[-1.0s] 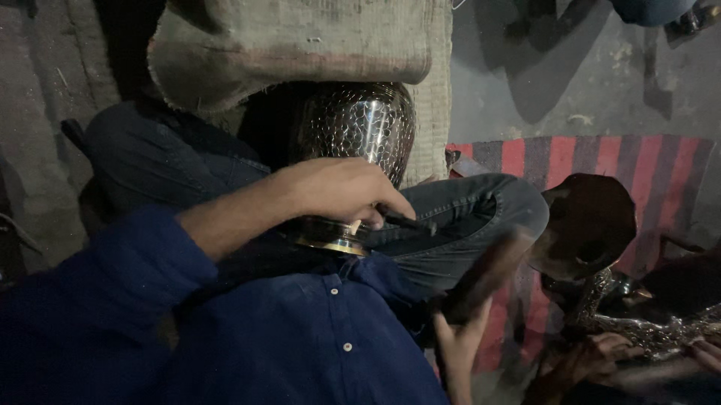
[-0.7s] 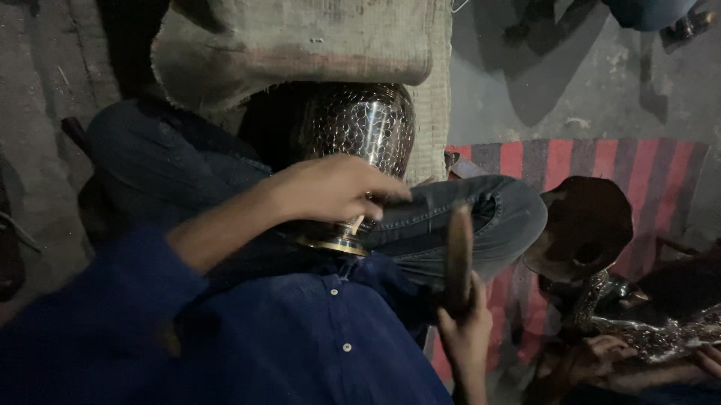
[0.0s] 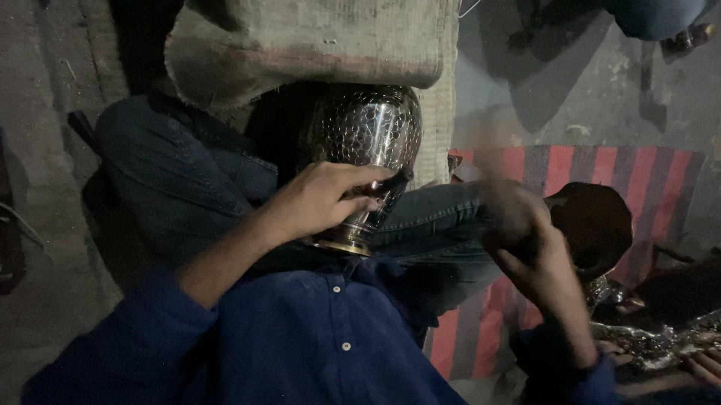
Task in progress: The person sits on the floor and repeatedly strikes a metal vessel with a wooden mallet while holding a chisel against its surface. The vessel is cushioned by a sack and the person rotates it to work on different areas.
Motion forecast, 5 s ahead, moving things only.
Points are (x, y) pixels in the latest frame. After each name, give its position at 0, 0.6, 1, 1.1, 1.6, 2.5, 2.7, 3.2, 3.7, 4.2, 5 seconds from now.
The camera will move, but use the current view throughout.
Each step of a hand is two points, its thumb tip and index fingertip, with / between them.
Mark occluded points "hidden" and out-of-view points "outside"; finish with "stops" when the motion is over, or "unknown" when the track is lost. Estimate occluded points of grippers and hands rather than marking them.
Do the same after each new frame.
wooden mallet: (504, 191) (458, 183) (429, 193) (434, 186) (497, 174) (459, 272) (355, 265) (326, 239) (334, 268) (412, 268) (461, 307)
dark metal chisel: (385, 185) (345, 183) (346, 184) (369, 178) (373, 180) (400, 191) (346, 175) (290, 158) (302, 160) (409, 218) (410, 235)
left hand: (377, 208)/(388, 178) (356, 202)/(347, 176) (362, 201)/(356, 175) (371, 204)/(368, 169) (376, 207)/(378, 173) (386, 212)/(413, 186) (366, 198)/(368, 159) (323, 164)/(304, 131) (332, 182)/(325, 150) (389, 233)/(418, 212) (383, 241)/(414, 234)
right hand: (488, 240)/(509, 190) (494, 200)/(485, 147) (464, 227)/(465, 177) (468, 229)/(469, 183) (493, 229)/(506, 185) (427, 307)/(453, 273) (390, 280)/(397, 253) (369, 262)/(366, 231) (387, 290)/(386, 254) (407, 320)/(433, 271) (419, 334)/(462, 301)

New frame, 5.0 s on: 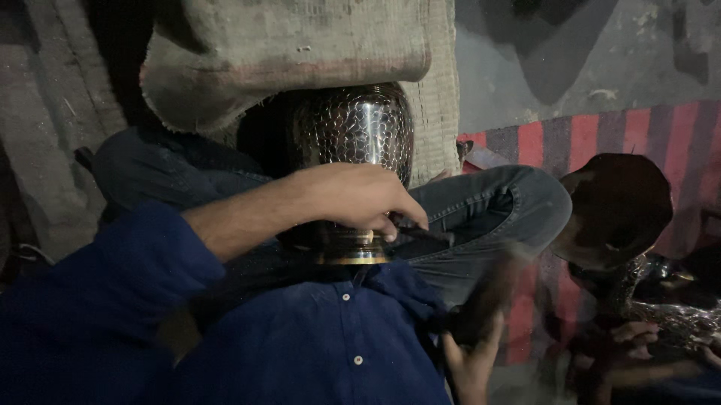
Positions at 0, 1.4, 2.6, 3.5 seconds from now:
wooden mallet: (487, 298) (485, 309) (515, 296) (549, 223)
dark metal chisel: (421, 234) (420, 247) (405, 221) (418, 196)
left hand: (394, 243)/(426, 232) (391, 253)/(425, 242) (386, 235)/(411, 219) (401, 225)/(422, 191)
right hand: (445, 329)/(487, 292) (463, 319)/(505, 284) (492, 313)/(530, 272) (535, 280)/(564, 224)

